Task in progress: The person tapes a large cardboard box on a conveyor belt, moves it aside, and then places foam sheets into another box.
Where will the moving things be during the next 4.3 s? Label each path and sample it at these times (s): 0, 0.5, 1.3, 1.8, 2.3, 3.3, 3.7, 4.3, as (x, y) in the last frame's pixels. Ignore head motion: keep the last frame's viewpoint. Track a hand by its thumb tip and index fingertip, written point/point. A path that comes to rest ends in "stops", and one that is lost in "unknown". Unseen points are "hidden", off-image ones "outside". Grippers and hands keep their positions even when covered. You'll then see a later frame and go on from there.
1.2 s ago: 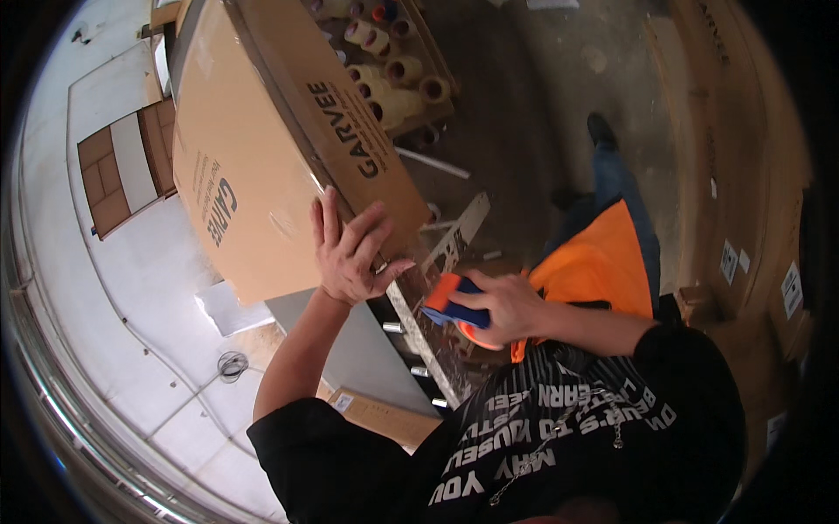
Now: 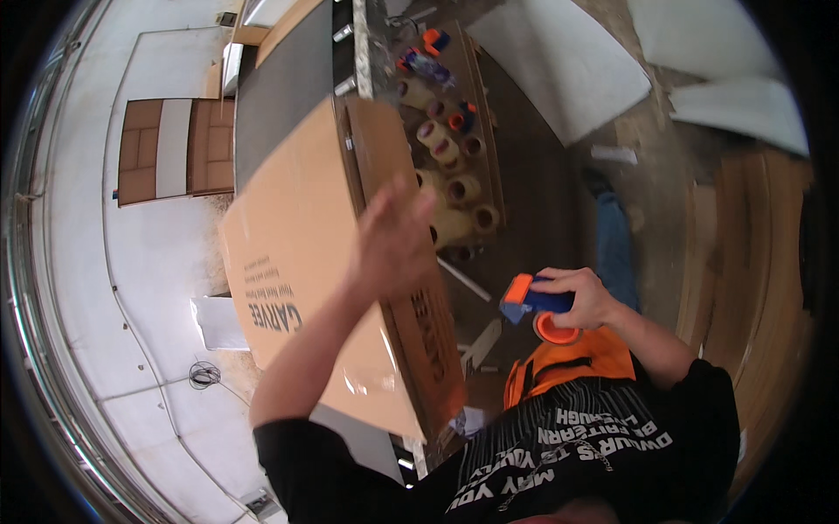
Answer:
large GARVEE cardboard box: (334, 275) (284, 164) (286, 178) (273, 176) hidden hidden hidden hidden
orange and blue tape dispenser: (541, 307) (364, 112) (448, 172) (478, 6) outside outside (272, 9) (272, 9)
left hand: (439, 268)/(432, 215) (382, 116)/(318, 111) (391, 151)/(385, 152) (410, 169)/(385, 158) outside outside outside outside
right hand: (550, 323)/(531, 291) (371, 105)/(363, 113) (474, 185)/(449, 199) (507, 44)/(490, 42) outside outside unknown

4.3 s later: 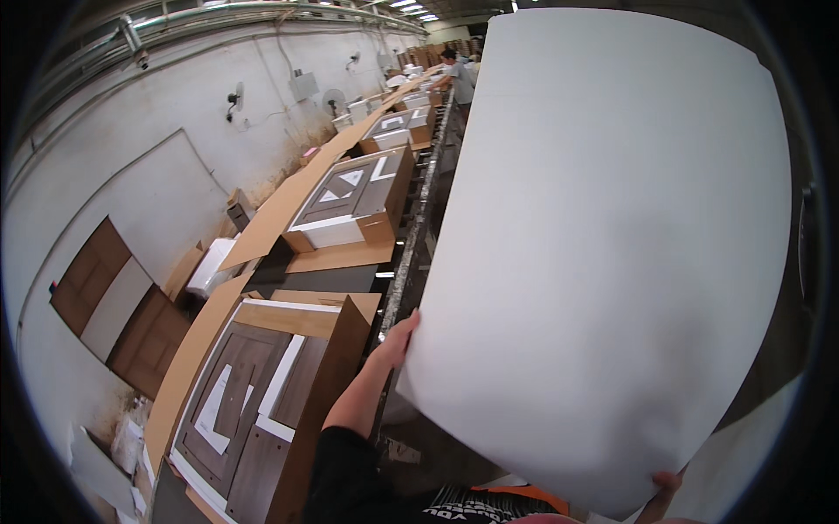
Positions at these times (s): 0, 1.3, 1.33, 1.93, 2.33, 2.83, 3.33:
white foam sheet: (603, 249) (153, 417) (163, 416) (240, 416) (250, 427) (243, 432) (241, 432)
white foam sheet: (610, 254) (348, 143) (346, 146) (343, 210) (327, 217) (311, 233) (311, 233)
left hand: (415, 308)/(432, 317) (232, 520)/(237, 519) (238, 512)/(242, 511) (297, 443)/(302, 462) (312, 414)/(317, 438) (264, 467)/(250, 494) outside
right hand: (654, 468)/(679, 432) (395, 146)/(400, 147) (393, 149)/(398, 149) (386, 205)/(398, 203) (354, 222)/(354, 206) (324, 366)/(307, 346) (330, 341)/(326, 329)

